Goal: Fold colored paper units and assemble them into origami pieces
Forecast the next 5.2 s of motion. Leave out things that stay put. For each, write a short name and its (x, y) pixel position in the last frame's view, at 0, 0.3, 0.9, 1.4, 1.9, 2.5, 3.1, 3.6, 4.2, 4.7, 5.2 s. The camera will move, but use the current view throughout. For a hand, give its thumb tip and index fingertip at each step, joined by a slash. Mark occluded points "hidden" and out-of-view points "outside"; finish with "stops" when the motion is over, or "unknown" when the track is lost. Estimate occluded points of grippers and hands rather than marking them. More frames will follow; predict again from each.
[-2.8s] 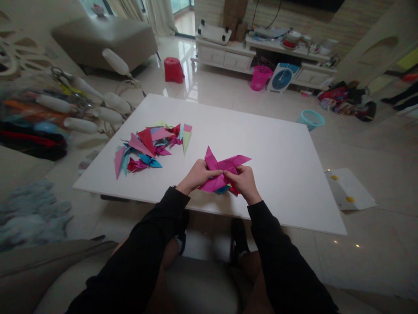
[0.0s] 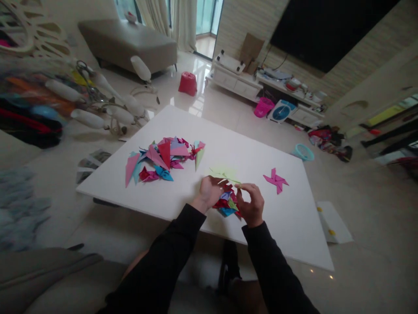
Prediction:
light green paper pinwheel: (223, 174) (241, 185) (243, 195) (241, 193) (240, 193) (240, 192) (242, 195) (242, 196) (243, 197) (245, 200) (247, 202)
thin wooden stick: (233, 185) (243, 200) hidden hidden hidden hidden hidden hidden hidden (252, 214) (254, 217)
left hand: (220, 179)/(223, 175) (243, 194)/(242, 190) (248, 198)/(244, 191) (247, 198)/(242, 193) (247, 195)/(241, 191) (247, 196)/(242, 191) (249, 200)/(245, 194) (250, 202)/(245, 195) (250, 202)/(246, 195) (252, 205)/(248, 198) (253, 207)/(249, 200)
right hand: (239, 190)/(235, 187) (244, 205)/(241, 202) (256, 201)/(255, 198) (248, 198)/(246, 198) (247, 200)/(244, 200) (247, 199)/(245, 200) (250, 200)/(248, 200) (251, 201)/(248, 199) (252, 200)/(251, 199) (256, 199)/(252, 197) (258, 200)/(255, 199)

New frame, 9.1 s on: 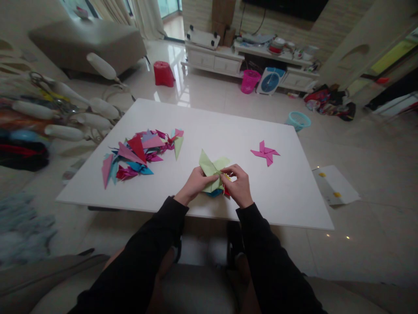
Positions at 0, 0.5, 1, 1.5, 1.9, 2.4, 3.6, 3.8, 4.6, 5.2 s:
right hand: (222, 174)/(220, 174) (222, 172)/(223, 173) (223, 171)/(226, 169) (223, 173)/(224, 174) (222, 174)/(226, 174) (220, 174)/(221, 177) (218, 178)/(218, 178) (219, 177)/(218, 180) (220, 179)/(218, 178) (218, 180)/(218, 182)

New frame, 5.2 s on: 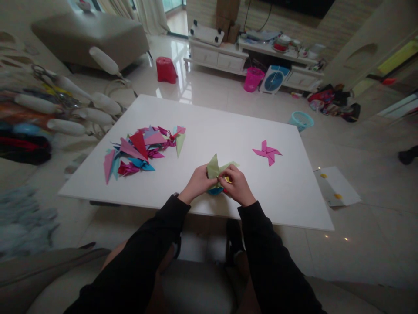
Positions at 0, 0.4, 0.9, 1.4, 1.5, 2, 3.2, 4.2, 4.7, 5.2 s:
left hand: (220, 178)/(220, 174) (218, 177)/(218, 174) (219, 177)/(218, 171) (219, 178)/(218, 169) (220, 178)/(219, 171) (221, 171)/(221, 165) (222, 175)/(221, 168) (222, 173)/(221, 172) (222, 172)/(222, 171) (217, 179)/(220, 175)
right hand: (220, 178)/(220, 180) (219, 178)/(220, 181) (221, 176)/(222, 179) (220, 177)/(220, 179) (220, 177)/(221, 179) (238, 163)/(240, 166) (231, 166)/(230, 166) (224, 175)/(226, 170) stops

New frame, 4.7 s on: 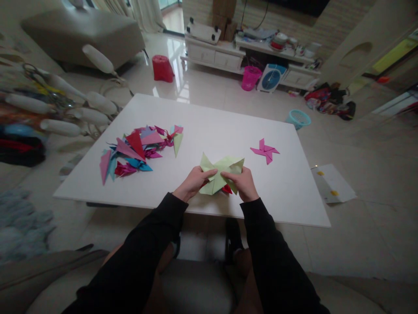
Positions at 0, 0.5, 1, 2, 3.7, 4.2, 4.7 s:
light green paper pinwheel: (221, 173) (221, 173) (220, 171) (219, 172) hidden (265, 148) (265, 148)
left hand: (220, 171)/(220, 171) (215, 178)/(218, 174) (219, 171)/(217, 169) (219, 169)/(218, 166) (202, 160)/(204, 158) (192, 154)/(193, 152) (176, 147)/(176, 146)

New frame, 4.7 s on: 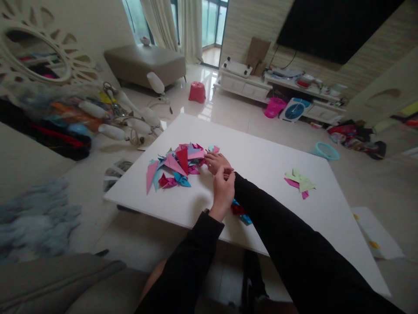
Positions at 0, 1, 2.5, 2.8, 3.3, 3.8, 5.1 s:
pink folded paper plane: (195, 154) (259, 199) (259, 209) (257, 208) (258, 204) (264, 193) (265, 194)
left hand: (233, 173)/(233, 171) (269, 193)/(264, 190) (279, 202)/(270, 198) (278, 204)/(268, 202) (271, 206)/(268, 203) (274, 206)/(270, 201) (279, 211)/(269, 200)

